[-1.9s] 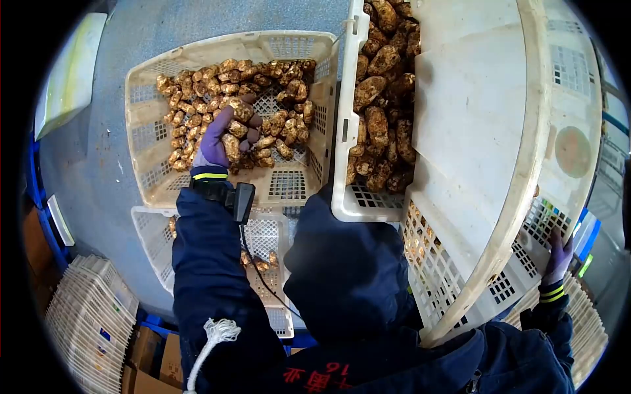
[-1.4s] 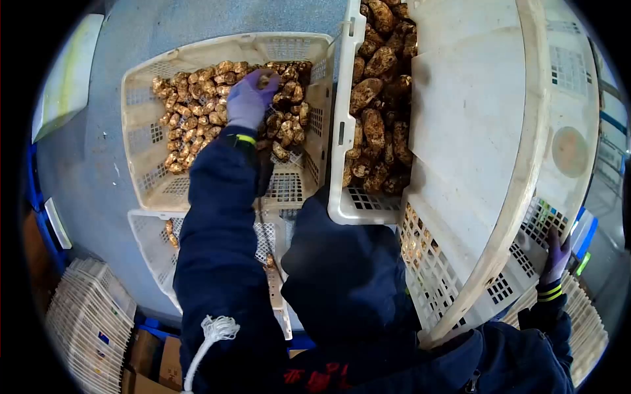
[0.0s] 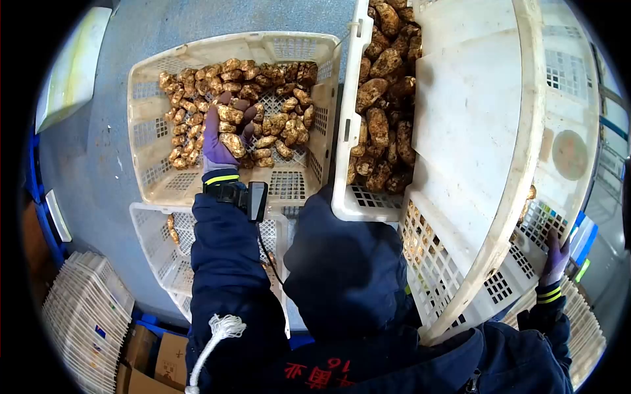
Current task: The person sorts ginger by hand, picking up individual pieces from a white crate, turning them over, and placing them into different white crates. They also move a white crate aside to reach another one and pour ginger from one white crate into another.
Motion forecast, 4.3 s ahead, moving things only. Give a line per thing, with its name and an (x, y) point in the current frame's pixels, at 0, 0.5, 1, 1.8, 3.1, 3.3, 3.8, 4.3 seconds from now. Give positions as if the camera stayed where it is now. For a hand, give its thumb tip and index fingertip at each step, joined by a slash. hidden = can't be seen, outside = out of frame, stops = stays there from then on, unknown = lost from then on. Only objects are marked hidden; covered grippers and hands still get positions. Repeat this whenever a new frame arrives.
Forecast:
white plastic crate of ginger with green oval label: (513, 158) (500, 149) (578, 363) (571, 232) (557, 170) (549, 158) (521, 131) (522, 132)
handful of three ginger pieces: (230, 128) (162, 203) (570, 361) (568, 273) hidden hidden hidden hidden
left hand: (213, 110)/(228, 94) (99, 197)/(138, 113) unknown
right hand: (554, 231)/(557, 222) (568, 244)/(576, 225) (572, 364)/(591, 339) (570, 278)/(578, 262) (552, 146)/(552, 137) (538, 144)/(540, 138) (518, 110)/(523, 110) (511, 120)/(511, 103)

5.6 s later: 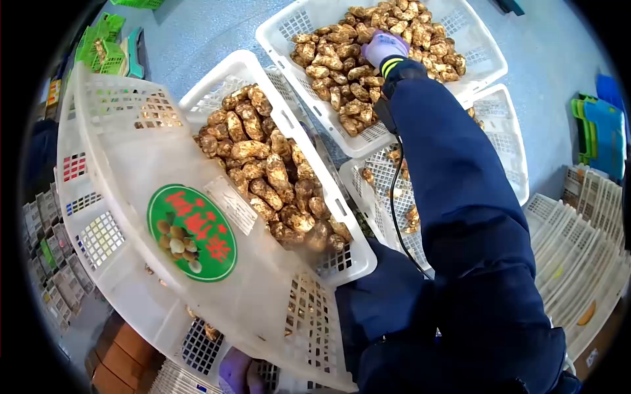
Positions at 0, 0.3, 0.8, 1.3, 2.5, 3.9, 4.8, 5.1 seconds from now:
white plastic crate of ginger with green oval label: (182, 251) (182, 251) (186, 242) (188, 241) (186, 241) (199, 235) (189, 231) (223, 150)
left hand: (254, 372)/(247, 351) (253, 374)/(247, 355) (256, 375)/(249, 361) (254, 371)/(248, 354) (252, 372)/(247, 353) outside (200, 385)/(186, 375) (234, 391)/(208, 373)
right hand: (365, 46)/(378, 37) (365, 50)/(375, 44) (406, 48)/(387, 39) (422, 63)/(418, 52) (443, 92)/(445, 89) outside/(326, 385) outside/(381, 391) unknown

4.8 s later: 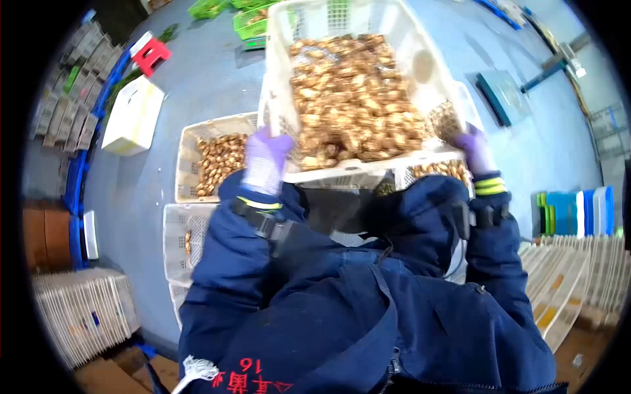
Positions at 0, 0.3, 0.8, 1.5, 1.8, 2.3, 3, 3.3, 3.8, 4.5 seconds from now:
white plastic crate of ginger with green oval label: (350, 97) (422, 76) (416, 76) (341, 110) stops
left hand: (291, 139)/(291, 125) (368, 127)/(361, 110) (369, 125)/(364, 114) (280, 136)/(272, 126) (300, 88)/(297, 77) (358, 139)/(369, 110) (360, 118)/(364, 108) (364, 91)/(374, 81) (365, 112)/(368, 104) (389, 117)/(382, 120)
right hand: (457, 138)/(455, 125) (527, 113)/(519, 92) (526, 98)/(520, 79) (424, 150)/(425, 138) (452, 143)/(455, 128) (474, 171)/(479, 156) (465, 165)/(468, 149) (467, 147)/(470, 132) (463, 148)/(465, 134) (467, 154)/(470, 140)

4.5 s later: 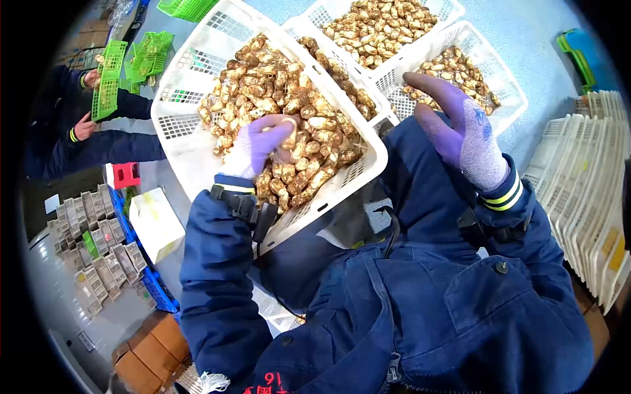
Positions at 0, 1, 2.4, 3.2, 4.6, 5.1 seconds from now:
pale oblong ginger piece: (288, 136) (224, 245) hidden (227, 224) hidden hidden
left hand: (290, 128)/(294, 126) (217, 252)/(216, 228) (275, 204)/(267, 183) (214, 210)/(221, 191) (233, 200)/(239, 186) (238, 201)/(242, 186)
right hand: (422, 111)/(414, 80) (298, 195)/(278, 175) (329, 188)/(309, 169) (286, 185)/(275, 154) (290, 170)/(286, 147) (282, 186)/(277, 159)

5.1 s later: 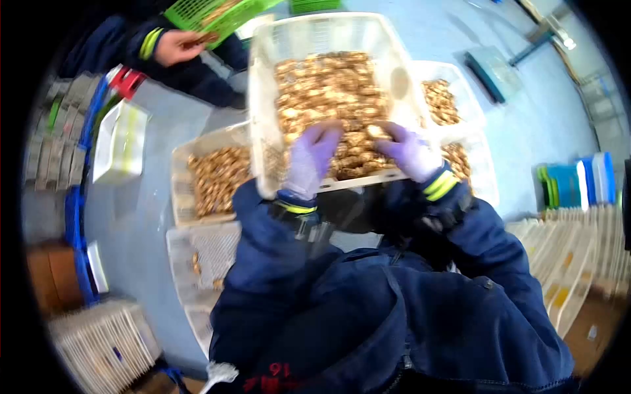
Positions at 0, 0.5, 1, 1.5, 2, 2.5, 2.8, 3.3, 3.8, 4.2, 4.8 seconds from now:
pale rounded ginger piece: (378, 133) hidden hidden hidden hidden hidden (368, 143) stops
left hand: (336, 132)/(339, 126) (347, 132)/(351, 134) (334, 120)/(341, 120) (332, 124)/(337, 116) (356, 138)/(354, 146) (362, 148)/(354, 154) (339, 133)/(345, 138) (344, 137)/(348, 141) (350, 135)/(353, 143) stops
right hand: (379, 144)/(377, 128) (358, 157)/(363, 139) (371, 162)/(370, 149) (372, 157)/(375, 150) (373, 157)/(375, 126) (366, 166)/(367, 141) (371, 156)/(369, 137) (373, 157)/(369, 139) (373, 157)/(372, 143) stops

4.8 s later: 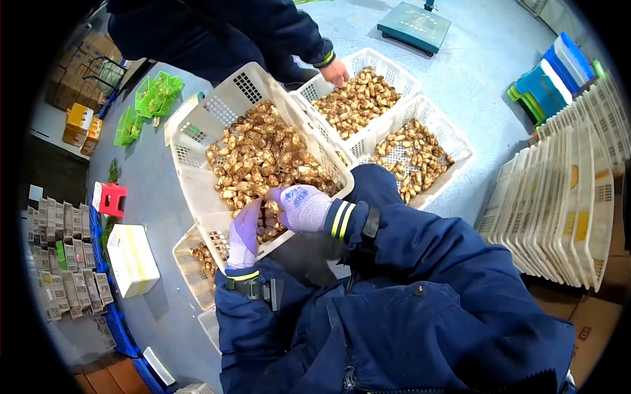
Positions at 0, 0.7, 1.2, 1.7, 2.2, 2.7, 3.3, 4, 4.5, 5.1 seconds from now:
white plastic crate of ginger with green oval label: (258, 160) (258, 160) (258, 160) (258, 160) (250, 172) (255, 173) (263, 169) (263, 169) (266, 163) (269, 165)
pale rounded ginger piece: (272, 206) (273, 207) (272, 207) (271, 202) (270, 198) (274, 193) (482, 171) (436, 218) hidden hidden
left hand: (254, 203)/(265, 202) (253, 203)/(265, 201) (253, 203)/(265, 201) (252, 205)/(264, 205) (222, 295)/(218, 282) (285, 348)/(282, 349) (278, 305)/(268, 304) (196, 229)/(184, 218) (264, 214)/(258, 206) (265, 214)/(263, 210)
right hand: (283, 213)/(278, 202) (283, 214)/(279, 203) (284, 215)/(276, 201) (276, 214)/(265, 197) (273, 209)/(264, 193) (273, 200)/(267, 183) (479, 176)/(478, 159) (435, 216)/(432, 211) (427, 190)/(424, 188) (395, 159)/(406, 165)

